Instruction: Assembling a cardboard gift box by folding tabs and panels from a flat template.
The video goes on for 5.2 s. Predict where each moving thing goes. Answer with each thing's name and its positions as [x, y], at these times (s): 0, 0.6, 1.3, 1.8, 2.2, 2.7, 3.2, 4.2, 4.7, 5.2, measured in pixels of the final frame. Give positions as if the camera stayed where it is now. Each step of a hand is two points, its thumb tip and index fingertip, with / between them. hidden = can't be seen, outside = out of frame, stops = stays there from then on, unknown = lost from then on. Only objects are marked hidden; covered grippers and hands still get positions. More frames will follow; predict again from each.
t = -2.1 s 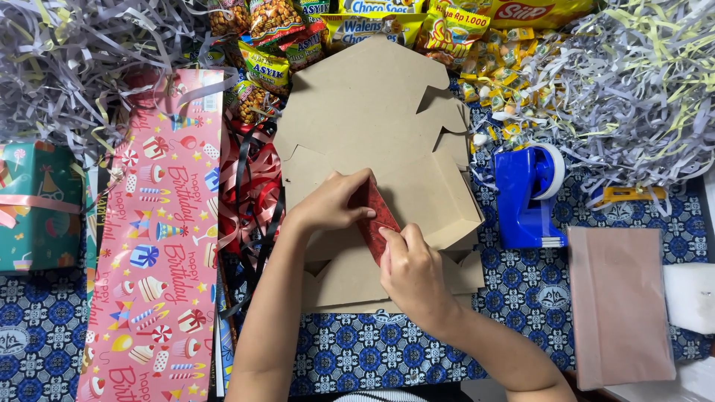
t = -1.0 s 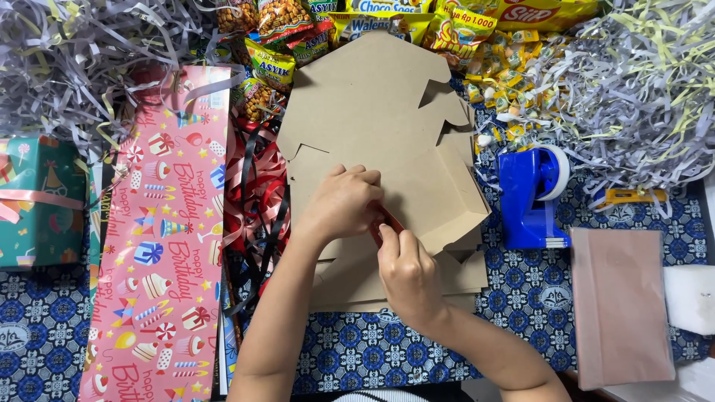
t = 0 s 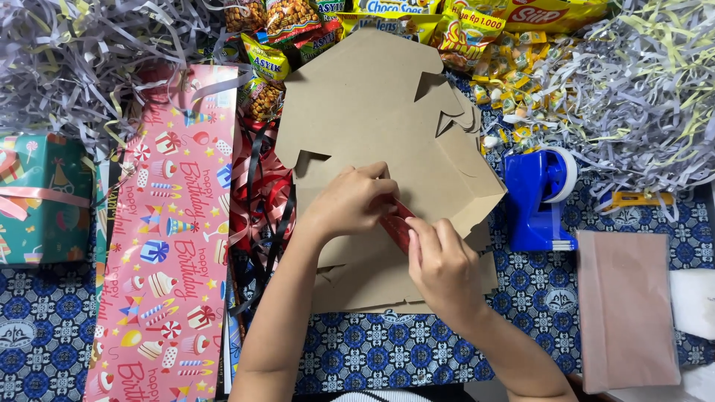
brown cardboard gift box template with red print: [391, 148] [389, 145] [390, 150] [389, 150] [389, 150] [389, 152] [390, 150] [425, 178] [408, 175] [401, 175]
left hand: [387, 208]/[395, 200] [398, 203]/[388, 181] [396, 204]/[385, 180] [395, 208]/[384, 185] [392, 202]/[382, 184] [394, 211]/[385, 191] [393, 205]/[385, 191] [409, 223]/[370, 167] [372, 229]/[368, 175] [402, 203]/[418, 183]
right hand: [416, 231]/[411, 221] [420, 219]/[416, 213] [417, 224]/[413, 218] [410, 220]/[411, 212] [401, 215]/[405, 213] [397, 217]/[408, 209] [403, 256]/[405, 221] [476, 222]/[507, 181] [458, 209]/[463, 190] [463, 171]/[492, 147]

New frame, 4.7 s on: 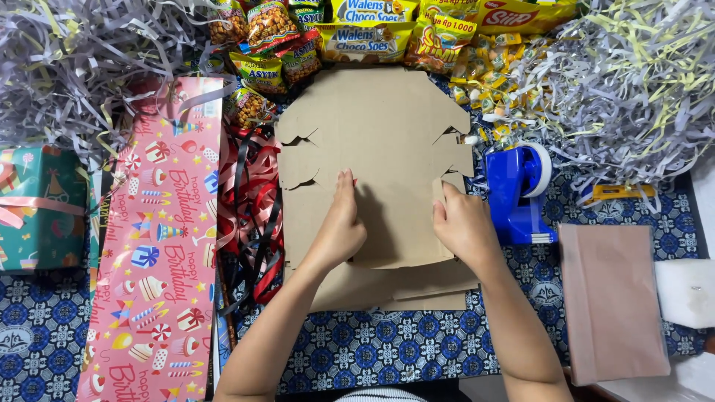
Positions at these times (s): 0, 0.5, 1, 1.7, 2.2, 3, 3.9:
left hand: [351, 226]/[347, 174] [381, 201]/[398, 181] [394, 197]/[412, 174] [392, 191]/[408, 172] [380, 181]/[380, 182] [385, 197]/[406, 177] [318, 162]/[285, 151]
right hand: [435, 204]/[440, 187] [440, 168]/[468, 144] [430, 172]/[431, 159] [427, 173]/[421, 150] [414, 180]/[404, 171] [417, 174]/[415, 166] [413, 170]/[412, 176]

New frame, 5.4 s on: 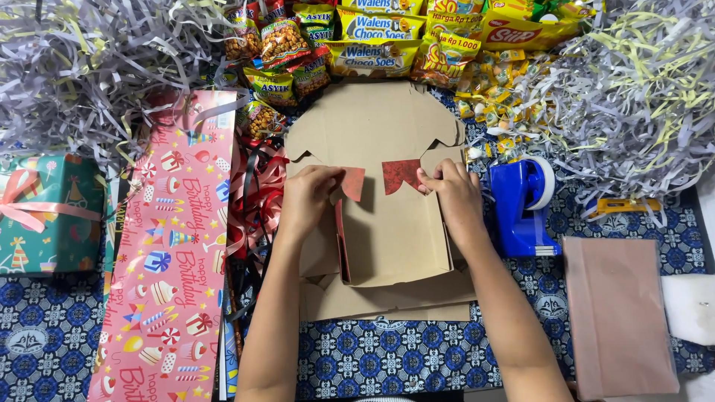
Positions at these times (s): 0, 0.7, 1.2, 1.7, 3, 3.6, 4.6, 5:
brown cardboard gift box template with red print: [380, 188] [379, 187] [381, 187] [379, 188] [375, 183] [376, 185] [380, 195] [382, 203]
left hand: [335, 179]/[341, 171] [343, 189]/[338, 190] [345, 181]/[341, 182] [342, 196]/[359, 167] [346, 189]/[324, 178] [349, 187]/[339, 170] [400, 237]/[392, 212] [389, 243]/[383, 241]
right hand: [419, 182]/[417, 182] [413, 188]/[415, 180] [404, 182]/[401, 169] [408, 185]/[408, 186] [419, 180]/[439, 148] [436, 171]/[431, 153] [411, 145]/[400, 134] [413, 184]/[403, 180]

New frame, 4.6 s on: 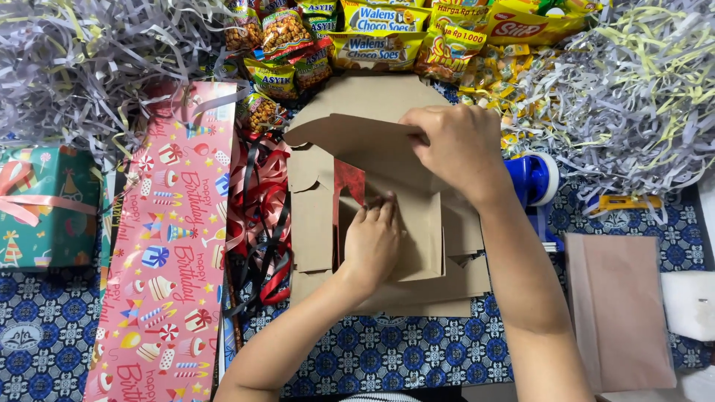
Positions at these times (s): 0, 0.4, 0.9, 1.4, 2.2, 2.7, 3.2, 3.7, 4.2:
brown cardboard gift box template with red print: [382, 190] [385, 197] [385, 225] [388, 211] [387, 210] [389, 228] [392, 188] [394, 166] [394, 165]
left hand: [402, 232]/[394, 207] [390, 239]/[385, 236] [398, 243]/[385, 240] [423, 255]/[388, 251] [408, 244]/[389, 238] [409, 251]/[392, 245] [430, 238]/[397, 214] [419, 246]/[416, 208] [407, 243]/[408, 210]
right hand: [415, 138]/[404, 127] [418, 178]/[408, 174] [424, 244]/[406, 231] [410, 171]/[394, 183] [402, 186]/[381, 190] [399, 198]/[377, 195] [477, 186]/[457, 169] [441, 202]/[448, 193] [434, 173]/[444, 137]

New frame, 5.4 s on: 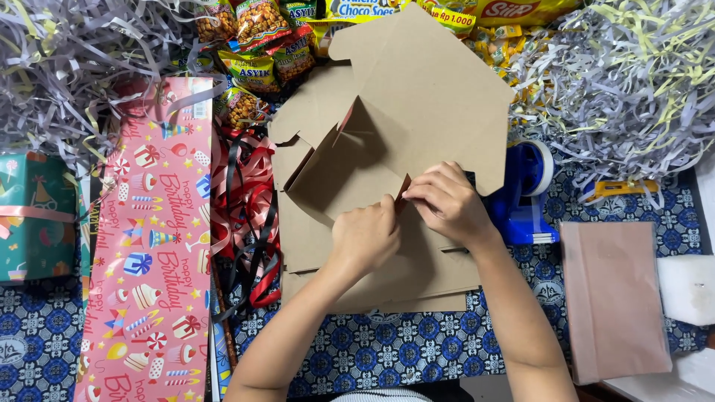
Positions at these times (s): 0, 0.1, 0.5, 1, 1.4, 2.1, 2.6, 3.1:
brown cardboard gift box template with red print: [391, 151] [391, 151] [390, 151] [388, 153] [392, 153] [403, 153] [410, 156] [370, 151]
left hand: [393, 222]/[383, 220] [393, 220]/[381, 220] [394, 223]/[382, 221] [391, 233]/[385, 220] [390, 233]/[389, 216] [385, 224]/[388, 222] [392, 229]/[391, 223] [376, 216]/[381, 212]
right hand: [410, 189]/[407, 197] [411, 188]/[410, 197] [412, 189]/[405, 198] [405, 195]/[402, 199] [412, 186]/[405, 200] [415, 191]/[416, 198] [410, 200]/[411, 212] [433, 201]/[436, 213]

